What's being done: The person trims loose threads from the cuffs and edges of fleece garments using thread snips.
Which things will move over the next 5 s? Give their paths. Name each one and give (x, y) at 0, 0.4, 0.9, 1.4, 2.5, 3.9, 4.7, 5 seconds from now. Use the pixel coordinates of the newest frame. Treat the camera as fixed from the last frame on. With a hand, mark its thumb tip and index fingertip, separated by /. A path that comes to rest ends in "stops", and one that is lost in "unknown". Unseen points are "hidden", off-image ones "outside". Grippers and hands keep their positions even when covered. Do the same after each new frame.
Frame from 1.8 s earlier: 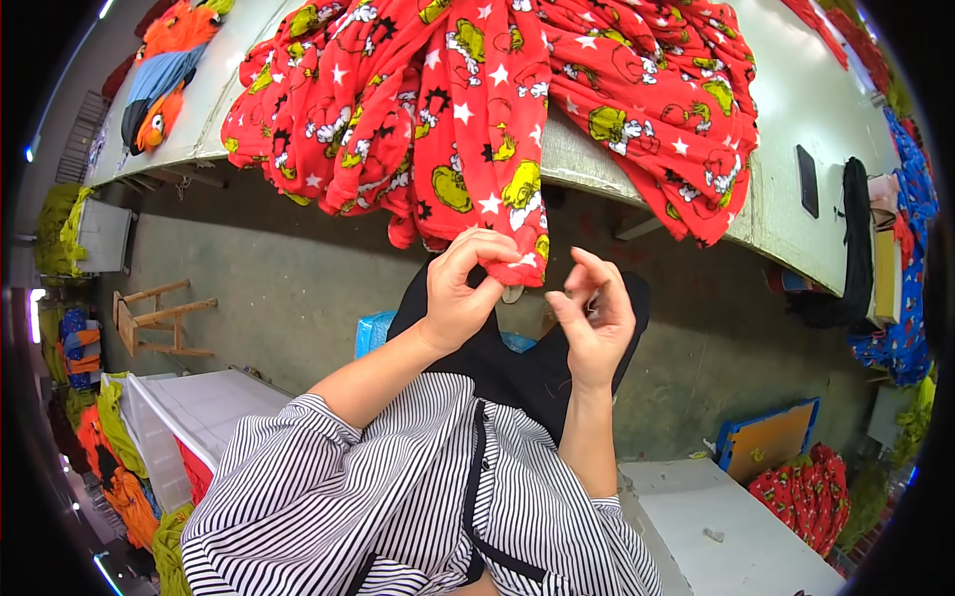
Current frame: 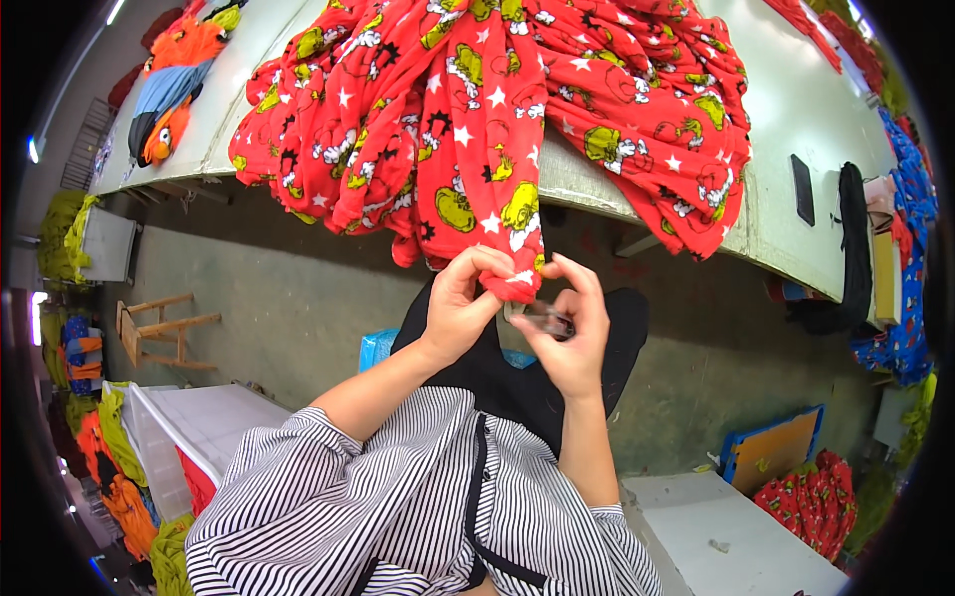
metal thread snips: (549, 320) (681, 297) (611, 249) (625, 229) (567, 283) (547, 299) hidden outside
red Grinch-print fleece garment: (485, 156) (521, 163) (526, 129) (523, 146) (514, 148) (513, 148) (467, 151) (467, 151)
left hand: (509, 291)/(509, 274) (454, 230)/(464, 206) (465, 238)/(479, 206) (484, 242)/(496, 244) (488, 244)/(502, 242) (483, 258)/(458, 258) unknown
right hand: (525, 313)/(560, 260) (643, 279)/(651, 261) (567, 245)/(567, 218) (600, 226)/(607, 205) (537, 278)/(550, 247) (542, 282)/(538, 274) unknown

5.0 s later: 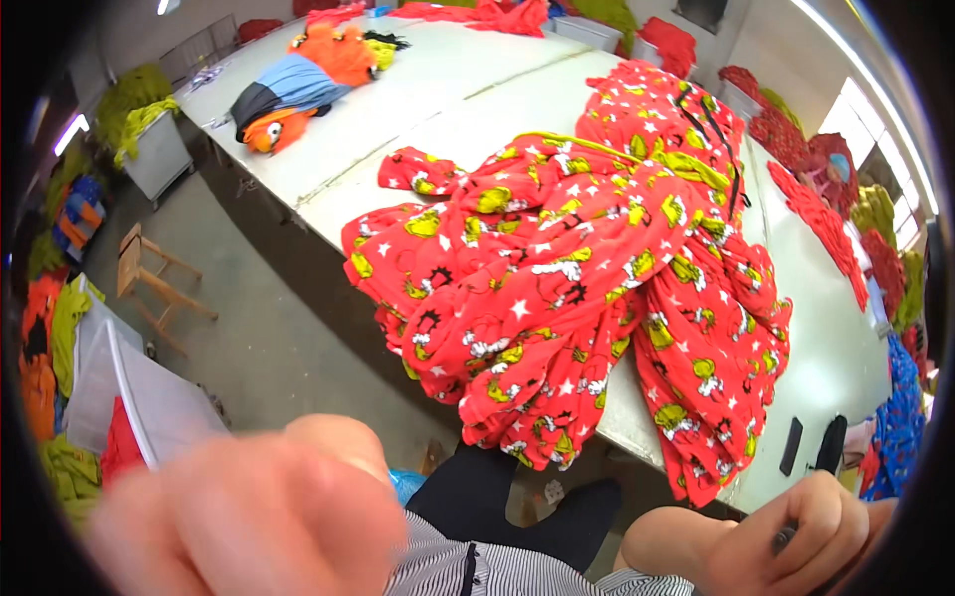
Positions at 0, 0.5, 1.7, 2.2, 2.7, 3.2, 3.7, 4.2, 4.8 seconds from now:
metal thread snips: (785, 538) outside outside (577, 464) (548, 527) (569, 479) (625, 488) (622, 477) (636, 470)
left hand: outside outside outside (538, 469)/(550, 450) (553, 478)/(558, 453) (533, 468)/(537, 450) (562, 458)/(581, 440) (503, 460)/(531, 434) (570, 464)/(576, 465)

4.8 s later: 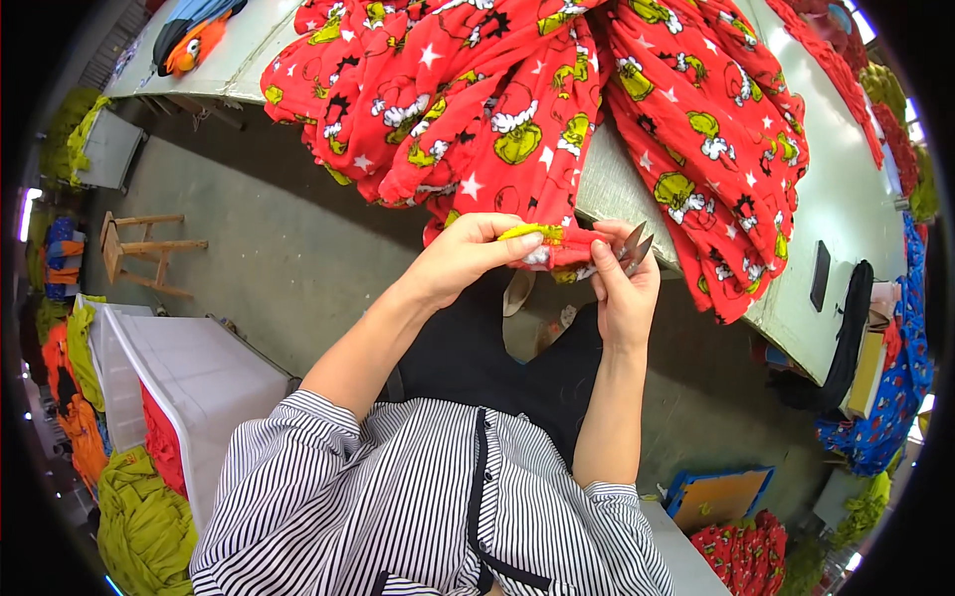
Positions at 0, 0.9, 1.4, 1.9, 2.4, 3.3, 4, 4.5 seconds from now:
metal thread snips: (633, 252) (605, 298) (602, 295) (612, 299) (621, 301) (630, 311) (616, 309) (620, 309)
left hand: (535, 243)/(547, 247) (547, 245)/(563, 259) (552, 243)/(564, 255) (552, 251)/(565, 264) (548, 243)/(562, 259) stops
right hand: (596, 245)/(603, 223) (566, 274)/(579, 259) (589, 306)/(609, 273) (570, 283)/(593, 253) (592, 307)/(617, 273) (587, 300)/(601, 280) (569, 290)/(587, 267) (578, 291)/(592, 267)

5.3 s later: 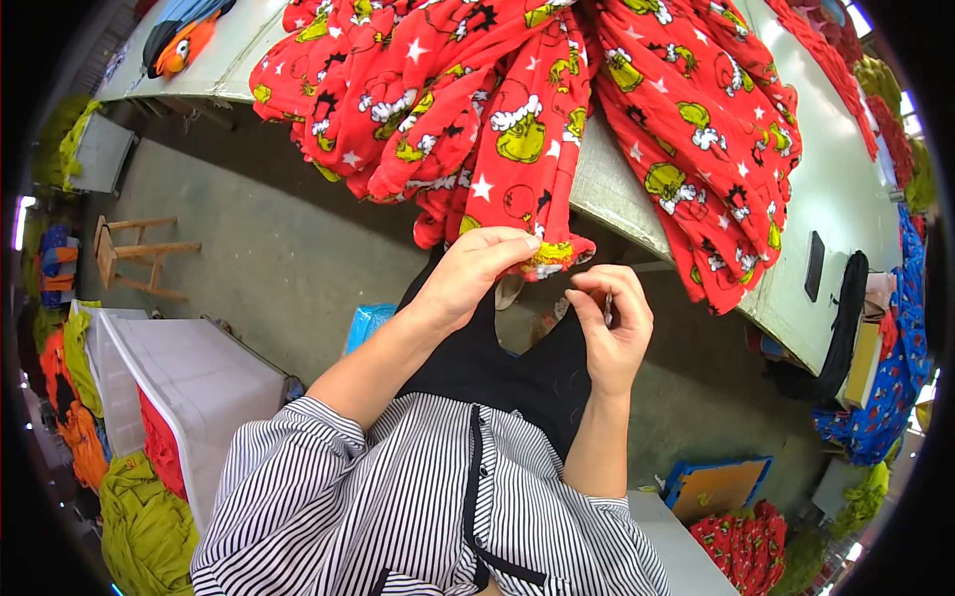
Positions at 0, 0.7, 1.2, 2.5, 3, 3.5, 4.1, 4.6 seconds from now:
metal thread snips: (609, 308) (619, 294) (572, 312) (570, 290) (584, 296) (571, 290) (660, 297) (584, 282)
red Grinch-print fleece garment: (530, 142) (530, 141) (527, 141) (525, 140) (527, 137) (530, 137) (544, 137) (552, 121)
left hand: (532, 238)/(547, 252) (535, 243)/(549, 259) (514, 257)/(513, 232) (525, 272)/(537, 249) (533, 267)/(538, 246) (531, 258)/(533, 239) (509, 237)/(527, 207) (536, 244)/(562, 214)
right hand: (567, 295)/(579, 281) (585, 300)/(623, 258) (574, 292)/(569, 286) (554, 289)/(566, 262) (545, 277)/(553, 272) (557, 296)/(573, 261) (615, 274)/(625, 262) (559, 259)/(580, 216)

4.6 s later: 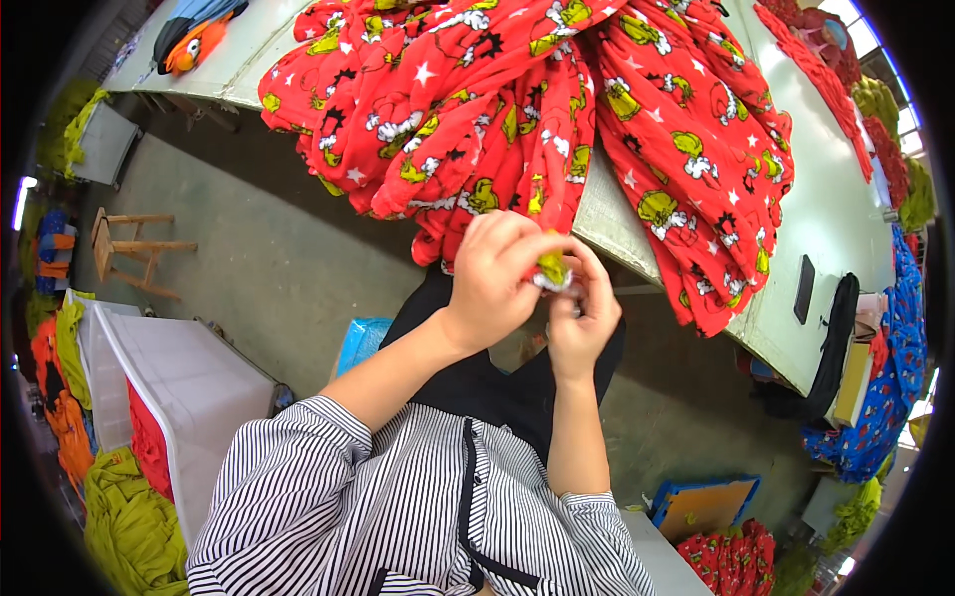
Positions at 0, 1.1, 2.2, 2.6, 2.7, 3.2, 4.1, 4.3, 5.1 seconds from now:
metal thread snips: (577, 305) (598, 309) (580, 322) (681, 302) (748, 291) (530, 269) (608, 327) (621, 332) (598, 343)
red Grinch-print fleece garment: (555, 149) (537, 154) (541, 171) (576, 177) (638, 172) (600, 184) stops
red Grinch-print fleece garment: (455, 216) (455, 216) (455, 216) (455, 216) (455, 216) (492, 194) (544, 258) (535, 248) (517, 237)
left hand: (534, 267)/(559, 240) (522, 239)/(533, 247) (498, 267)/(495, 247) (541, 308)/(543, 285) (531, 308)/(533, 292) (482, 255)/(470, 234) (541, 350)/(533, 295) (526, 329)/(537, 304) (523, 278)/(533, 300)
right hand: (555, 282)/(577, 242) (559, 295)/(576, 271) (573, 290)/(577, 293) (678, 278)/(684, 277) (733, 273)/(737, 273) (506, 273)/(522, 249) (579, 319)/(578, 320) (586, 324)/(592, 311) (555, 324)/(572, 297)

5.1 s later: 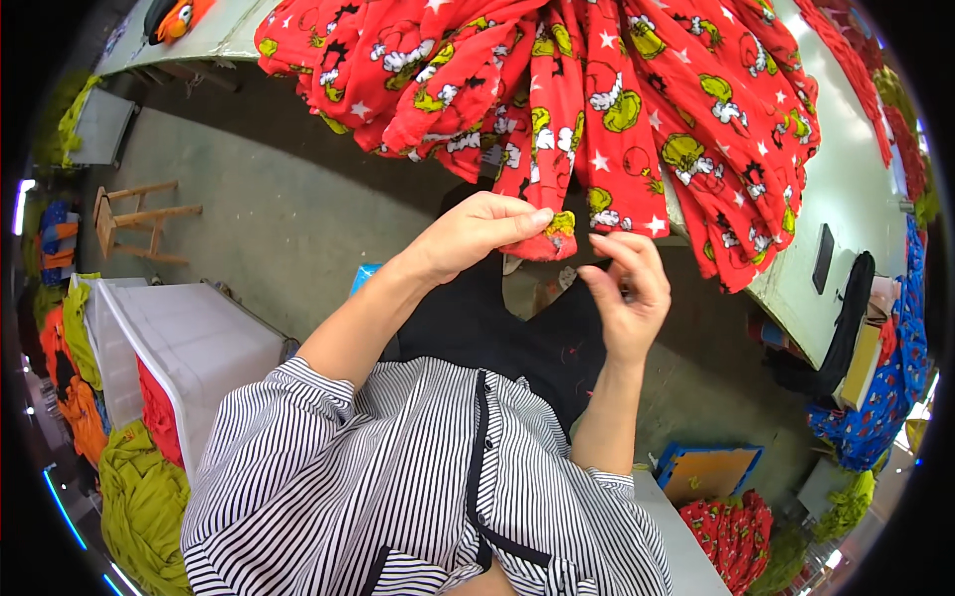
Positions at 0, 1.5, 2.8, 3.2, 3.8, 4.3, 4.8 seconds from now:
metal thread snips: (622, 286) (613, 283) (699, 258) (642, 268) (620, 265) (594, 255) (588, 246)
red Grinch-print fleece garment: (549, 142) (537, 127) (580, 133) (577, 136) (559, 124) (565, 125) (572, 123)
left hand: (543, 212)/(553, 237) (509, 221)/(502, 221) (520, 209)/(528, 183) (540, 211)/(551, 193) (538, 226)/(556, 207) stops
right hand: (576, 265)/(594, 236) (587, 242)/(602, 249) (668, 236)/(673, 223) (624, 256)/(636, 239) (580, 254)/(605, 215) (581, 260)/(598, 230) (580, 258)/(599, 223)

